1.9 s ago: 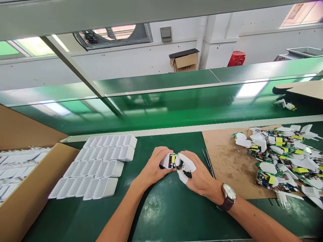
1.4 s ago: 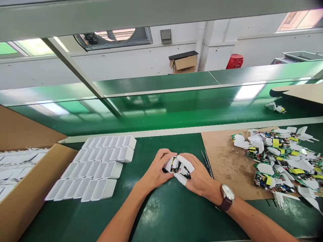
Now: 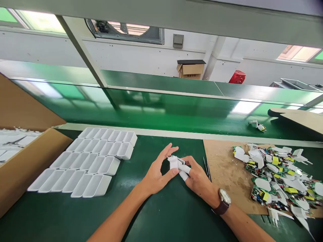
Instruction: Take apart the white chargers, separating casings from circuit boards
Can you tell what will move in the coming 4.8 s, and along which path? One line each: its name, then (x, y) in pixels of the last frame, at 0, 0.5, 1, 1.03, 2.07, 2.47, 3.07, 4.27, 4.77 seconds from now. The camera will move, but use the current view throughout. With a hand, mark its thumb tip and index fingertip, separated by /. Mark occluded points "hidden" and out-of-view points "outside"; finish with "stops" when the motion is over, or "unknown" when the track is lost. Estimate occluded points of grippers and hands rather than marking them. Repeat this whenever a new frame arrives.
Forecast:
white charger casing: (174, 165) (174, 165) (177, 164) (176, 164) (181, 164) (180, 165) (181, 167) (202, 147) (202, 147)
circuit board with plug cap: (258, 126) (258, 126) (258, 126) (258, 126) (258, 126) (258, 126) (258, 126) (258, 126) (236, 131)
left hand: (175, 167)/(171, 146) (172, 160)/(169, 150) (172, 160)/(170, 150) (172, 160)/(170, 150) (183, 176)/(179, 155) (182, 173)/(186, 167) (186, 171)/(184, 168) (207, 136)/(203, 136) (202, 129)/(210, 122)
right hand: (182, 171)/(174, 166) (179, 171)/(174, 163) (182, 171)/(179, 162) (183, 171)/(178, 163) (186, 162)/(179, 160) (179, 173)/(184, 151) unknown

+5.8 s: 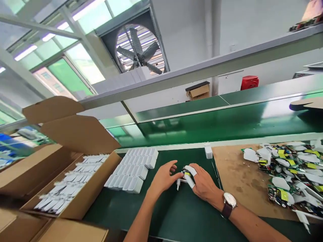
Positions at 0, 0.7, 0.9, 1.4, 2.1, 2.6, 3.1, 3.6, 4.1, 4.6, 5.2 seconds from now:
white charger casing: (150, 161) (175, 162) (179, 161) (176, 164) (177, 164) (180, 167) (180, 168) (181, 168) stops
circuit board with plug cap: (186, 176) (186, 172) (186, 171) (186, 169) (186, 160) (183, 162) (184, 162) (185, 162) (185, 162) (185, 165) (179, 162)
left hand: (178, 172)/(176, 161) (175, 166)/(174, 168) (180, 165)/(177, 165) (174, 167)/(178, 159) (181, 169)/(176, 153) (181, 171)/(182, 158) (182, 172)/(183, 158) (183, 172)/(184, 159) (183, 171)/(184, 158) (186, 175)/(183, 155) (181, 168)/(179, 153)
right hand: (189, 175)/(184, 168) (197, 171)/(188, 165) (191, 179)/(186, 164) (195, 174)/(186, 161) (196, 167)/(188, 155) (194, 171)/(183, 156) (194, 171)/(184, 155) (194, 173)/(185, 156) (194, 171)/(185, 156) (189, 173)/(187, 157) (190, 173)/(183, 164)

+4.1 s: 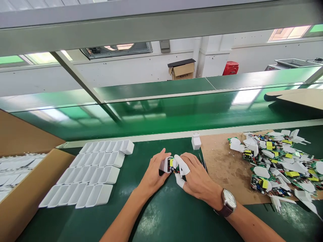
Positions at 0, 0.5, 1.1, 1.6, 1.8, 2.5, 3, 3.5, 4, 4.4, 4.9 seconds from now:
white charger casing: (166, 165) (170, 167) (170, 167) (171, 166) (172, 167) (172, 166) (173, 167) (172, 165) (176, 170) (176, 170) (174, 168)
circuit board with plug cap: (173, 164) (174, 168) (165, 161) (165, 164) (167, 162) (168, 164) hidden hidden hidden hidden hidden
left hand: (168, 169)/(169, 154) (172, 173)/(169, 151) (167, 169)/(163, 147) (165, 169)/(159, 147) (167, 168)/(160, 148) (162, 159)/(161, 151) (175, 174)/(168, 157) (177, 178)/(168, 155) (177, 174)/(178, 169) (178, 176)/(177, 175) (175, 172)/(174, 169)
right hand: (182, 171)/(173, 156) (176, 173)/(175, 155) (177, 171)/(169, 163) (178, 170)/(170, 165) (180, 172)/(170, 165) (175, 170)/(170, 162) (176, 161)/(171, 165) (175, 164)/(175, 161) (174, 178)/(172, 154) (175, 182)/(171, 153) (171, 182)/(173, 156)

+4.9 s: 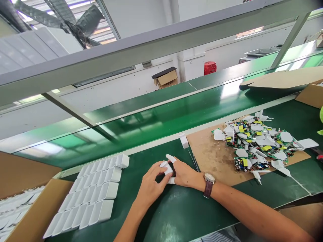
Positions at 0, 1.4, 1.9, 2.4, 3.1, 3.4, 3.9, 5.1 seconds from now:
white charger casing: (167, 169) (179, 143) stops
white charger casing: (122, 161) (122, 161) (122, 160) (157, 161) (156, 165) (154, 164) (154, 166) (159, 168)
circuit board with plug cap: (219, 134) (219, 134) (219, 134) (219, 134) (216, 132) (170, 177) (171, 182) (165, 165)
right hand: (167, 182)/(164, 158) (167, 180)/(169, 178) (169, 180)/(169, 178) (188, 164)/(188, 160) (215, 127)/(211, 124) (177, 158)/(173, 156) (176, 184)/(161, 178) (174, 169)/(161, 158)

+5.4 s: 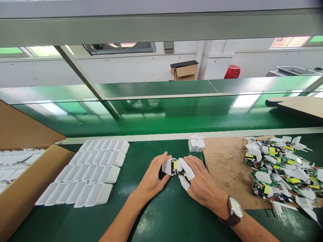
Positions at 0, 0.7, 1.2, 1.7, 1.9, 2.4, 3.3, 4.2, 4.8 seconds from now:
white charger casing: (168, 167) (168, 167) (172, 167) (172, 169) (171, 170) (172, 168) (175, 169) (176, 170) (178, 171)
circuit board with plug cap: (177, 167) (177, 166) (176, 171) (166, 164) (166, 161) (171, 163) (169, 168) hidden hidden
left hand: (168, 171)/(170, 155) (169, 172)/(169, 155) (171, 175)/(169, 155) (169, 170)/(168, 152) (171, 175)/(162, 149) (172, 177)/(162, 150) (166, 164)/(169, 163) (179, 179)/(173, 162) (179, 178)/(182, 168)
right hand: (188, 175)/(178, 159) (187, 174)/(178, 157) (181, 175)/(179, 159) (175, 177)/(167, 169) (176, 174)/(169, 168) (181, 174)/(171, 166) (176, 175)/(173, 165) (180, 165)/(172, 168) (176, 181)/(175, 154)

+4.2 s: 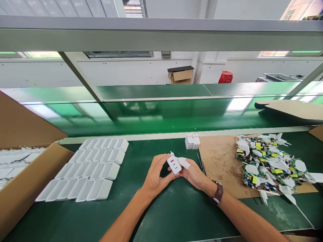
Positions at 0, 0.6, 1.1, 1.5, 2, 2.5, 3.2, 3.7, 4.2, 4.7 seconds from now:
white charger casing: (174, 165) (175, 166) (173, 164) (173, 144) (182, 140) (183, 143) stops
white charger casing: (104, 189) (104, 189) (104, 189) (104, 189) (104, 189) (101, 188) (159, 155) (158, 157) stops
circuit board with plug cap: hidden hidden hidden hidden hidden hidden hidden (246, 145) (233, 145) (228, 139)
left hand: (177, 172)/(172, 156) (177, 171)/(179, 161) (176, 171)/(175, 171) (177, 149)/(174, 147) (183, 148)/(183, 142) (96, 187)/(91, 187) (163, 160)/(157, 164) unknown
right hand: (177, 159)/(170, 163) (173, 176)/(173, 150) (172, 176)/(172, 150) (185, 161)/(182, 149) (201, 147)/(202, 134) (185, 163)/(181, 153) (234, 159)/(231, 146) (267, 151)/(262, 141) (239, 153)/(231, 141) (230, 142)/(223, 137)

